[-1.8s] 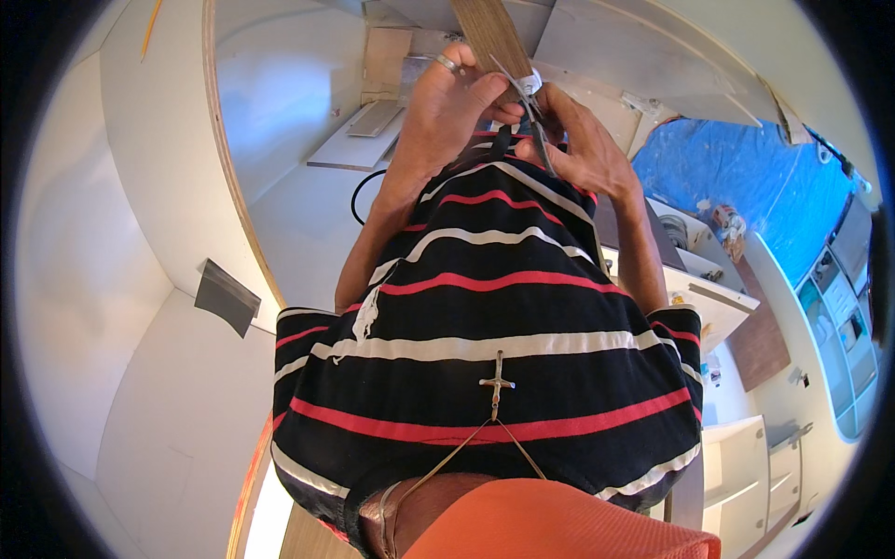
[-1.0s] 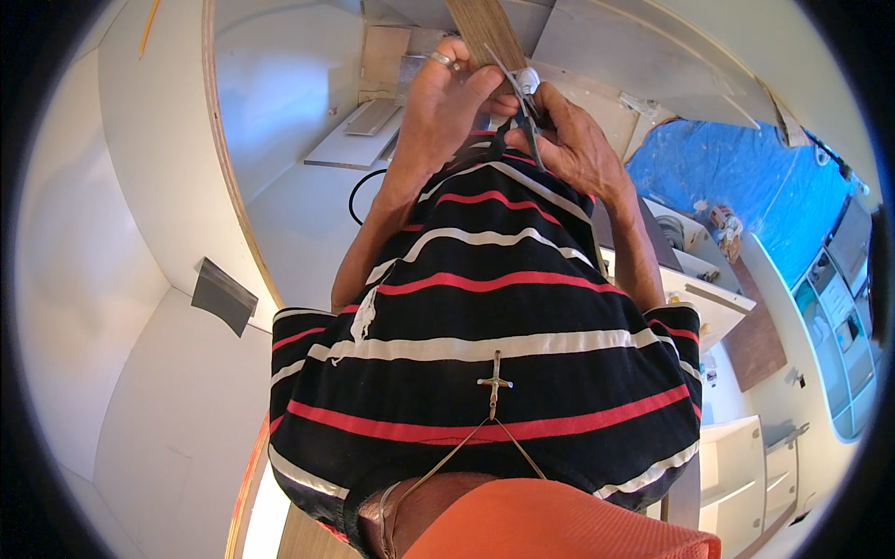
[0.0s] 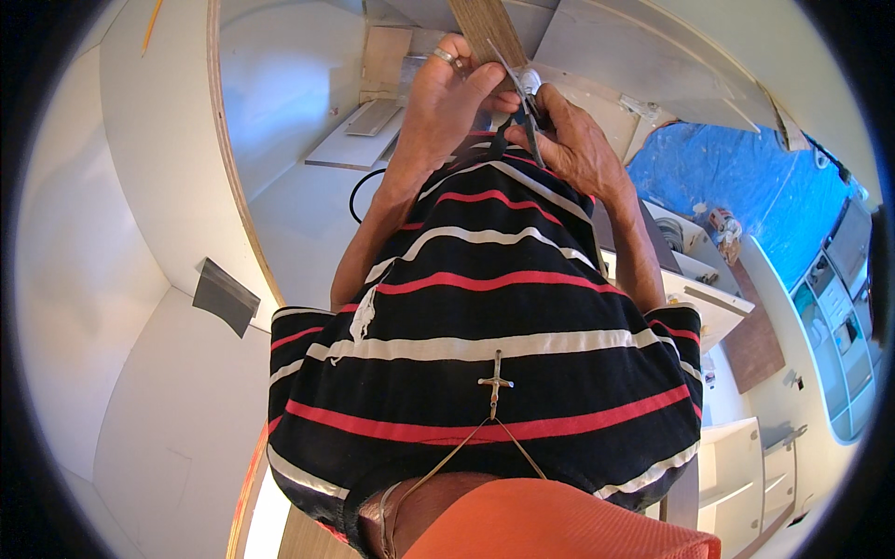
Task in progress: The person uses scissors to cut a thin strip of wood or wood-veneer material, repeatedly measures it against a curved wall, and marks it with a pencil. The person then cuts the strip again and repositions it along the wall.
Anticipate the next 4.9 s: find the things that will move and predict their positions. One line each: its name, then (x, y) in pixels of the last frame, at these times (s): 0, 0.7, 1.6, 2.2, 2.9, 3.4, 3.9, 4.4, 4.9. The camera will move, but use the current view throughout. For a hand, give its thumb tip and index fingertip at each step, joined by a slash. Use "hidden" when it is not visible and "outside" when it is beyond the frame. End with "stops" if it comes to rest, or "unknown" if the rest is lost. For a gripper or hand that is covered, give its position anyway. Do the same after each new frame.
wood-grain veneer strip: (487, 31) (466, 35) (380, 43) (399, 23) (391, 34) (394, 32) (413, 25) stops
black-handled scissors: (524, 105) (538, 41) (479, 95) (460, 98) (448, 107) stops
left hand: (494, 67)/(495, 62) (463, 68)/(471, 67) (344, 71)/(361, 73) (349, 58)/(363, 65) (341, 77)/(344, 82) (340, 83)/(345, 83) (352, 78)/(352, 80) stops
right hand: (527, 132)/(537, 115) (518, 61)/(520, 44) (496, 131)/(483, 131) (474, 133)/(464, 131) (457, 139)/(452, 142) (454, 139)/(451, 134) stops

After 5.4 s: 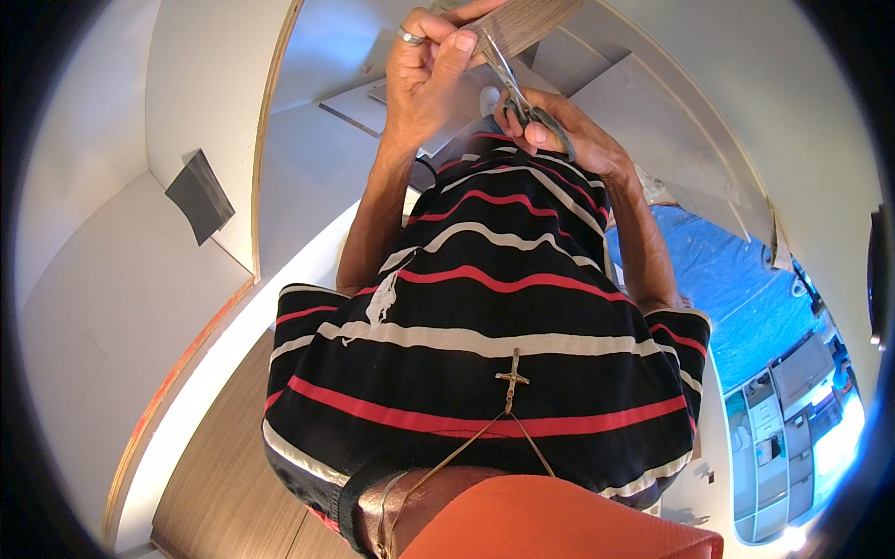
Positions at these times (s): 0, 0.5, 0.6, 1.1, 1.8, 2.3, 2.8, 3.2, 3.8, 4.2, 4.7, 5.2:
wood-grain veneer strip: (529, 21) (530, 22) (531, 23) (534, 27) (538, 26) (544, 22) (543, 12) (544, 10) (546, 14) (547, 16) (547, 17) (532, 8)
black-handled scissors: (519, 101) (520, 102) (520, 102) (525, 107) (528, 107) (530, 103) (523, 93) (522, 89) (515, 90) (514, 92) (521, 97) (612, 88)
left hand: (457, 38)/(451, 41) (460, 37)/(453, 43) (460, 40)/(453, 43) (456, 44)/(452, 46) (456, 43)/(453, 46) (463, 37)/(457, 47) (468, 25)/(457, 32) (456, 31)/(452, 40) (472, 39)/(461, 47) (470, 40)/(460, 48) (459, 38)/(456, 44) (447, 23)/(453, 27)
right hand: (518, 135)/(504, 127) (519, 134)/(510, 130) (517, 135)/(510, 132) (530, 147)/(527, 145) (518, 150)/(525, 148) (522, 147)/(516, 139) (519, 140)/(509, 133) (516, 133)/(508, 127) (511, 141)/(507, 129) (510, 142)/(508, 131) (517, 138)/(494, 125) (561, 123)/(573, 94)

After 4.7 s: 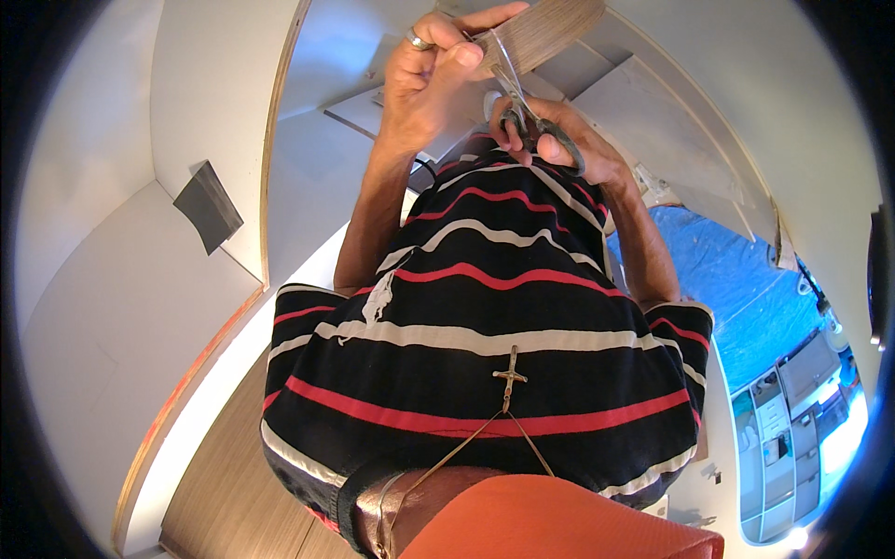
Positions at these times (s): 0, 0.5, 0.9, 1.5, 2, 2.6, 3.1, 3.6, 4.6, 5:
wood-grain veneer strip: (545, 29) (530, 21) (521, 32) (528, 39) (580, 42) (607, 73) (605, 73) (591, 68) (583, 61) (579, 57)
black-handled scissors: (522, 109) (610, 98) (564, 70) (561, 36) (600, 81) (682, 161) (616, 170) (611, 152) (600, 146) (598, 141)
left hand: (458, 53)/(456, 59) (446, 38)/(452, 41) (498, 40)/(499, 47) (502, 41)/(506, 51) (536, 71)/(535, 73) (619, 136)/(624, 122) (603, 128)/(605, 113) (593, 127)/(594, 113) (582, 122)/(583, 105) (580, 119)/(581, 107)
right hand: (518, 151)/(496, 137) (561, 134)/(573, 104) (521, 68)/(562, 48) (531, 57)/(558, 29) (591, 80)/(612, 65) (644, 154)/(650, 152) (585, 189)/(613, 182) (579, 172)/(619, 165) (570, 162)/(593, 150) (567, 158)/(586, 143)

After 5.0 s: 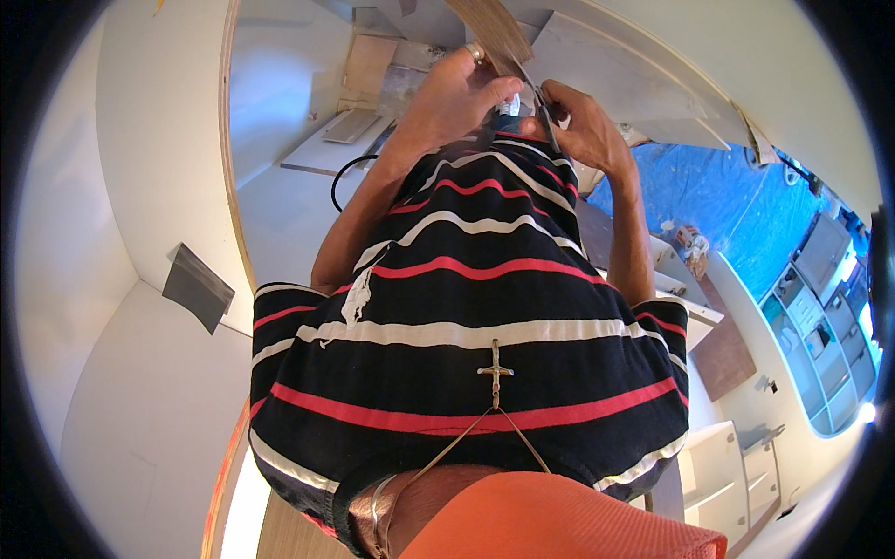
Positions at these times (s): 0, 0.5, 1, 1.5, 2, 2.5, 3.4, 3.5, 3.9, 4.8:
wood-grain veneer strip: (492, 28) (476, 26) outside outside outside outside outside outside outside (430, 13)
black-handled scissors: (540, 102) (522, 86) outside outside (219, 4) (219, 4) (219, 4) (219, 4) outside outside
left hand: (515, 87)/(512, 75) (495, 79)/(495, 62) (463, 52)/(460, 34) (440, 9)/(438, 5) outside outside (470, 5)/outside (472, 2)/outside outside (420, 23)/(417, 25)
right hand: (516, 129)/(531, 109) (509, 122)/(538, 104) outside outside outside outside outside outside outside (470, 6)/outside

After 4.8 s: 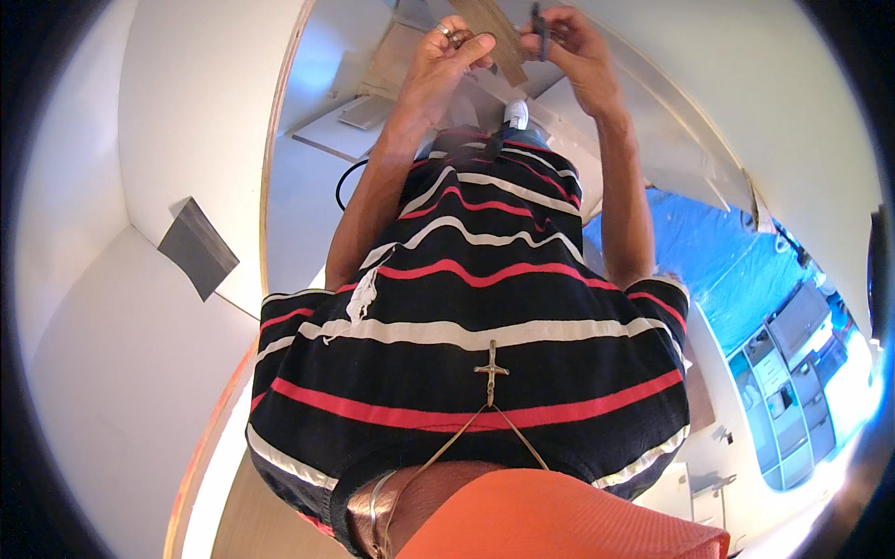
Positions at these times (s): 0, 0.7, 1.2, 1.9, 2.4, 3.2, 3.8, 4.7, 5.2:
wood-grain veneer strip: (495, 34) (466, 32) (455, 39) (460, 35) (462, 31) (436, 18) (454, 23) (453, 24) (463, 24)
black-handled scissors: (540, 31) (522, 105) (504, 103) (508, 98) (515, 82) (533, 35) (542, 29) outside (196, 64)
left hand: (483, 41)/(479, 41) (450, 29)/(440, 24) (443, 42)/(428, 36) (445, 37)/(421, 38) (445, 30)/(437, 10) (404, 23)/(429, 7) (424, 30)/(437, 15) (440, 24)/outside (451, 52)/(443, 31)
right hand: (535, 38)/(537, 23) (529, 133)/(514, 113) (485, 130)/(505, 98) (492, 118)/(509, 92) (548, 117)/(491, 98) (487, 56)/(522, 15) (489, 54)/(526, 8) outside (234, 56)/(224, 21)

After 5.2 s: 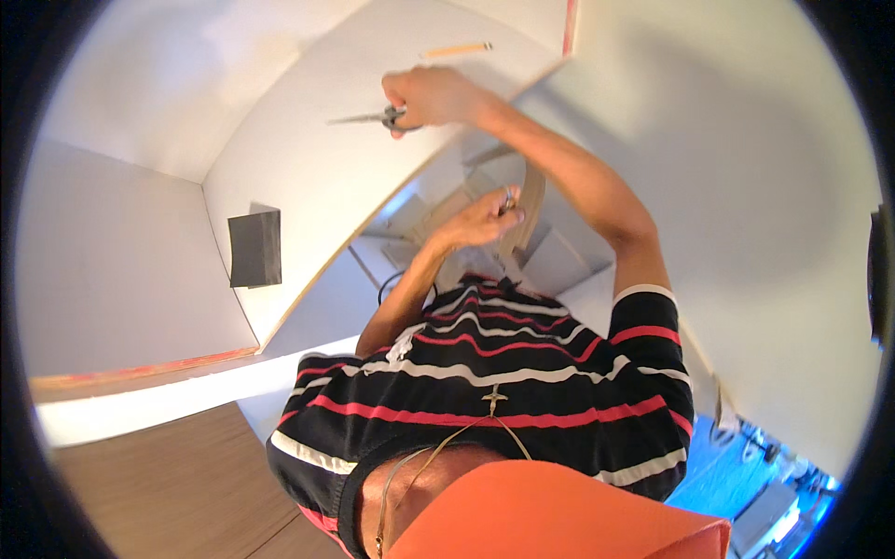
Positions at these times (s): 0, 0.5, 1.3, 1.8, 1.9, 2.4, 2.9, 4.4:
wood-grain veneer strip: (531, 203) (527, 200) outside hidden hidden outside hidden hidden
black-handled scissors: (383, 117) (385, 129) (395, 135) stops
left hand: (518, 219)/(516, 204) (489, 199)/(501, 190) unknown
right hand: (393, 135)/(403, 106) (428, 139)/(412, 122) (621, 10)/outside unknown

